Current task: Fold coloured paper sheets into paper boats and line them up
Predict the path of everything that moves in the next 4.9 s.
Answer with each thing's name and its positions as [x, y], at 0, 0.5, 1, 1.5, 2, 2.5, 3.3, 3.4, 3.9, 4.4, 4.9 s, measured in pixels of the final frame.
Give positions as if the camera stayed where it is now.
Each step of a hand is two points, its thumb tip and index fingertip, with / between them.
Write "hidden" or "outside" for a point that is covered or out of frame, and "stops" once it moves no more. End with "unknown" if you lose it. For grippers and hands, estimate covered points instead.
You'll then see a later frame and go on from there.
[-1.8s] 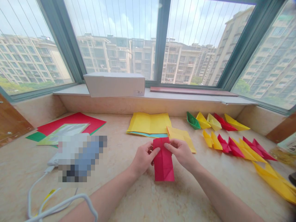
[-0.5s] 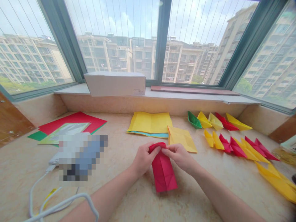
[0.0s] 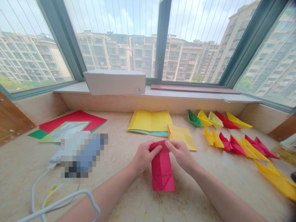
red folded paper: [162, 166] [162, 166] [160, 160] [160, 148] [161, 156] [161, 160] [164, 157] [163, 156] [165, 154] [167, 158] [160, 142]
left hand: [162, 146]/[161, 150] [162, 147]/[160, 151] [158, 142]/[158, 143] [159, 142]/[160, 142] [164, 150]/[166, 151] [164, 148]/[165, 142] [161, 144]/[163, 146] [161, 144]/[163, 145] [163, 147]/[162, 147] [166, 152]/[164, 155] [156, 139]/[152, 138]
right hand: [165, 141]/[159, 146] [166, 141]/[161, 146] [162, 147]/[162, 158] [162, 146]/[157, 154] [164, 143]/[162, 142] [164, 144]/[163, 143] [170, 147]/[163, 148] [168, 145]/[162, 139] [167, 141]/[164, 143] [165, 142]/[164, 146] [165, 141]/[166, 137]

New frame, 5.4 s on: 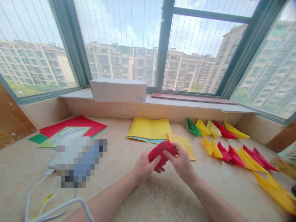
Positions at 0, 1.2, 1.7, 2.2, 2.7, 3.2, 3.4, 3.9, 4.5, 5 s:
left hand: [164, 156]/[164, 158] [157, 149]/[160, 152] [158, 149]/[161, 151] [159, 150]/[160, 153] [154, 148]/[159, 155] [156, 148]/[159, 157] [159, 151]/[160, 160] [160, 153]/[160, 160] [161, 153]/[160, 156] [161, 155]/[161, 159]
right hand: [164, 151]/[166, 145] [163, 158]/[157, 150] [166, 150]/[167, 138] [166, 148]/[160, 149] [166, 149]/[160, 149] [168, 146]/[163, 148] [169, 146]/[164, 149] [170, 145]/[166, 150] [162, 153]/[160, 151] [162, 155]/[159, 151]

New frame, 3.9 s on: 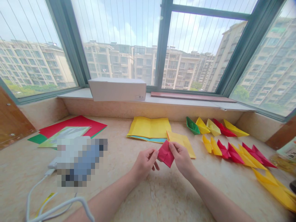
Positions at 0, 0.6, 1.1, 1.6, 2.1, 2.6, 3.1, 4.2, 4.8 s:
red folded paper: [166, 154] [158, 151] [159, 153] [159, 154] [153, 155] [155, 154] [157, 151] [157, 150] [159, 149]
left hand: [159, 151]/[160, 158] [161, 152]/[160, 154] [161, 153]/[161, 157] [160, 154]/[161, 158] [155, 147]/[161, 157] [157, 151]/[166, 161] [160, 151]/[159, 163] [151, 144]/[152, 154] [156, 148]/[155, 167]
right hand: [169, 144]/[165, 149] [161, 152]/[160, 149] [161, 154]/[159, 149] [161, 153]/[158, 150] [157, 166]/[152, 150] [161, 161]/[154, 150] [159, 156]/[155, 148] [161, 153]/[157, 151] [166, 146]/[161, 156]

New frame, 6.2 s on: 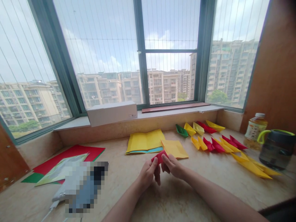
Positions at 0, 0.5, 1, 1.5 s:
red folded paper: [159, 157] [158, 158] [159, 165] [162, 168]
left hand: [158, 157]/[161, 173] [154, 154]/[159, 168] [160, 159]/[161, 169] [162, 165]/[162, 172]

